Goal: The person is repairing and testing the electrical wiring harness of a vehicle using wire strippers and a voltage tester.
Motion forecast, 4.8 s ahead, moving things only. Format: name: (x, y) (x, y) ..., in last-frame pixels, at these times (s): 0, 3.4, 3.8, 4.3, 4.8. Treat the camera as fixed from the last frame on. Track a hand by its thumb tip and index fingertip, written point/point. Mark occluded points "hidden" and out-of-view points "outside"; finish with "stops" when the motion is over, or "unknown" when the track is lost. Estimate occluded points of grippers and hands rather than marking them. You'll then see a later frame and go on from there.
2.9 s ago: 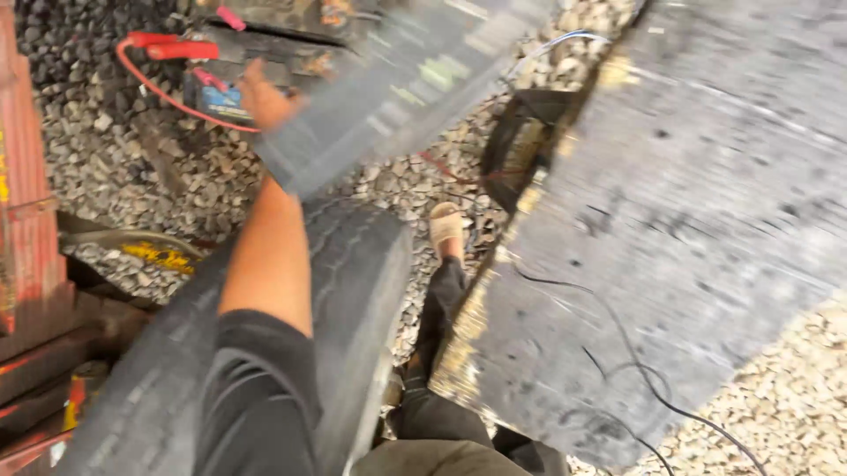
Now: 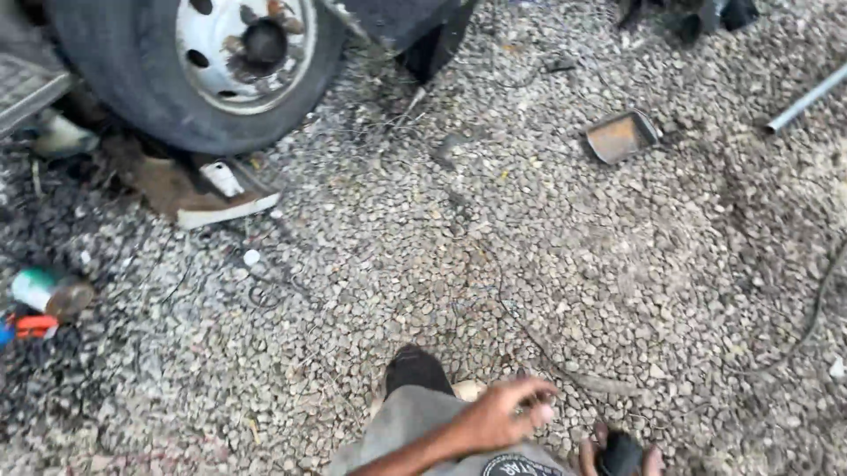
black voltage tester with cord: (618, 452) hidden outside outside outside
left hand: (549, 413)/(553, 390) outside outside outside outside
right hand: (656, 444)/(610, 428) outside outside outside outside

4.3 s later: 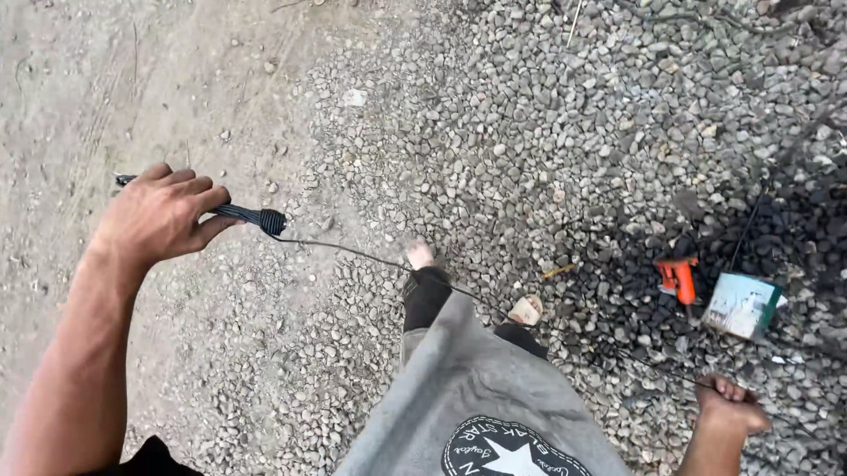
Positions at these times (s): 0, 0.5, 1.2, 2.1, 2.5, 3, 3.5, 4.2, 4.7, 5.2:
black voltage tester with cord: (201, 202) outside outside outside outside outside outside outside outside hidden
left hand: (234, 222)/(214, 204) (170, 21)/(164, 4) outside outside outside outside outside outside outside unknown
right hand: (769, 419)/(752, 399) (680, 357)/(673, 351) (600, 224)/(592, 196) (456, 88)/(451, 61) (412, 162)/(419, 134) (478, 154)/(476, 131) (561, 106)/(565, 80) outside (840, 47)/(844, 58) outside

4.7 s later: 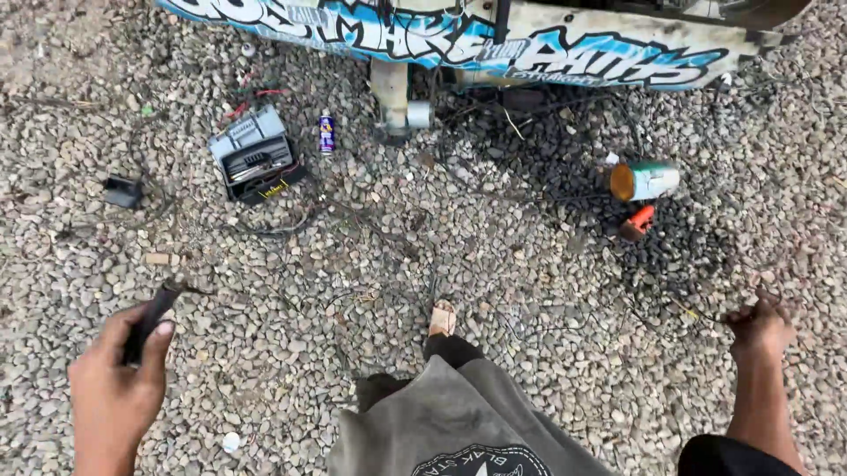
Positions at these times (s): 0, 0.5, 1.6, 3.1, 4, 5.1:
black voltage tester with cord: (150, 321) (144, 117) outside outside outside outside
left hand: (167, 332)/(150, 321) (156, 67)/(178, 71) outside outside outside outside
right hand: (769, 298)/(759, 288) (615, 170)/(640, 158) (508, 23)/(512, 17) outside outside outside

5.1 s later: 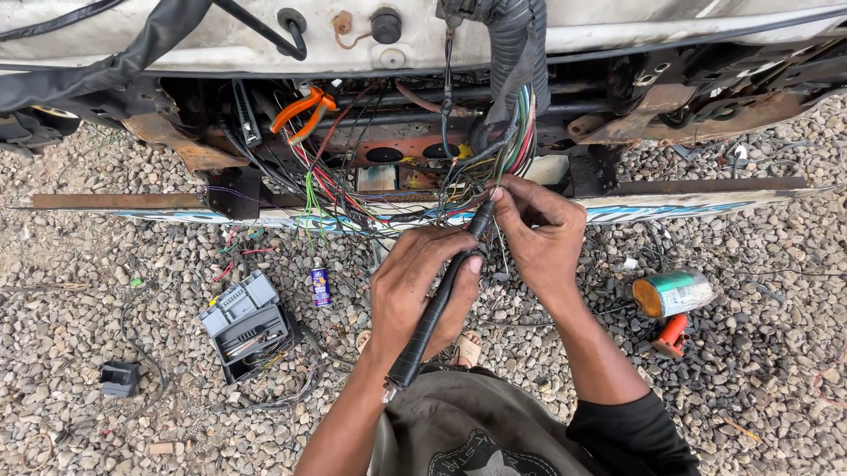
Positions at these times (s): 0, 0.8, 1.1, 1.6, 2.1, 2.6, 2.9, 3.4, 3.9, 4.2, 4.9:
black voltage tester with cord: (437, 299) (448, 300) (442, 294) (427, 292) (420, 287) (415, 278) (425, 281) (428, 285) stops
multicolored wiring harness wire bundle: (500, 176) (499, 176) (498, 174) (491, 175) (492, 171) (457, 168) stops
left hand: (477, 262)/(471, 240) (478, 253)/(481, 238) (482, 238)/(482, 224) (473, 234)/(476, 215) (476, 236)/(481, 219) (448, 237)/(454, 222) (463, 235)/(462, 219) (465, 240)/(463, 222) stops
right hand: (495, 194)/(498, 178) (493, 193)/(498, 177) (494, 193)/(500, 176) (504, 189)/(489, 178) (516, 185)/(496, 187) (486, 193)/(470, 189) (489, 188)/(472, 187) stops

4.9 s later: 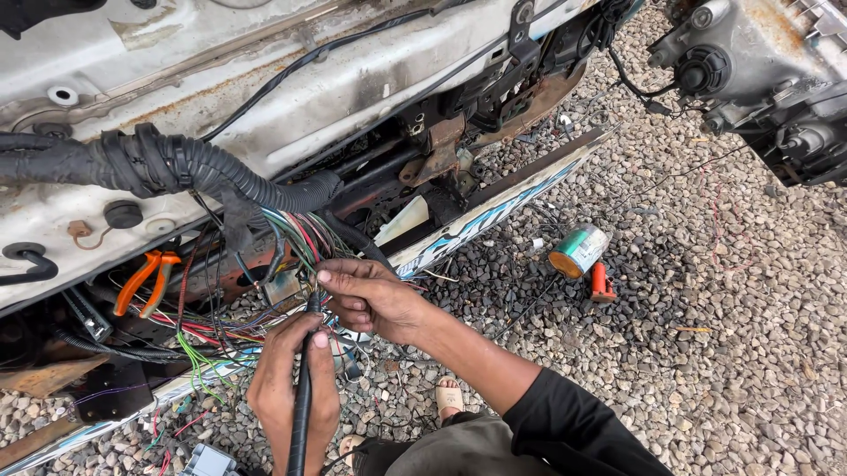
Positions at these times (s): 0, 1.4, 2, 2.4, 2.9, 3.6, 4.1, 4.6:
black voltage tester with cord: (303, 394) (298, 409) (306, 436) (306, 444) (326, 464) outside outside (409, 387)
left hand: (320, 333)/(312, 318) (314, 349)/(308, 332) (318, 389)/(314, 371) (320, 396)/(315, 376) (344, 399)/(339, 382) (333, 409)/(335, 388) (312, 427)/(313, 409) (406, 404)/(397, 373)
right hand: (328, 275)/(317, 277) (322, 277)/(309, 283) (315, 284)/(305, 286) (311, 286)/(300, 287) (317, 287)/(300, 288) (337, 271)/(327, 267) (390, 312)/(378, 294) (462, 381)/(457, 381)

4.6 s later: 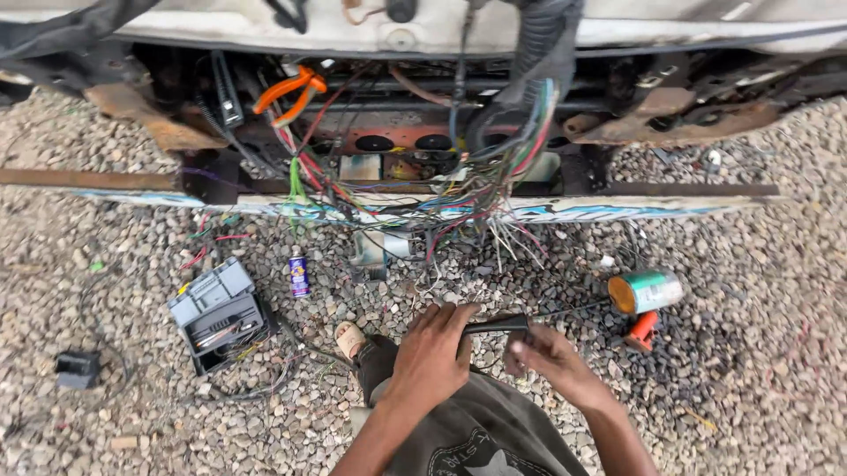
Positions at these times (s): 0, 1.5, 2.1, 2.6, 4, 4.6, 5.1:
black voltage tester with cord: (479, 327) (628, 175) (606, 185) (595, 184) (595, 184) hidden hidden
multicolored wiring harness wire bundle: (503, 178) (503, 178) (503, 178) (503, 178) (476, 162) (466, 164) (472, 169)
left hand: (466, 338)/(473, 307) (413, 385)/(408, 361) (409, 384)/(402, 362) (397, 325)/(399, 316) (438, 163)/(450, 159) (448, 167)/(451, 172) (455, 179)/(458, 184)
right hand: (522, 348)/(509, 344) (611, 184)/(630, 161) (603, 193)/(615, 175) (532, 297)/(525, 284) (536, 246)/(522, 238) (478, 145)/(466, 138) (484, 143)/(472, 142)

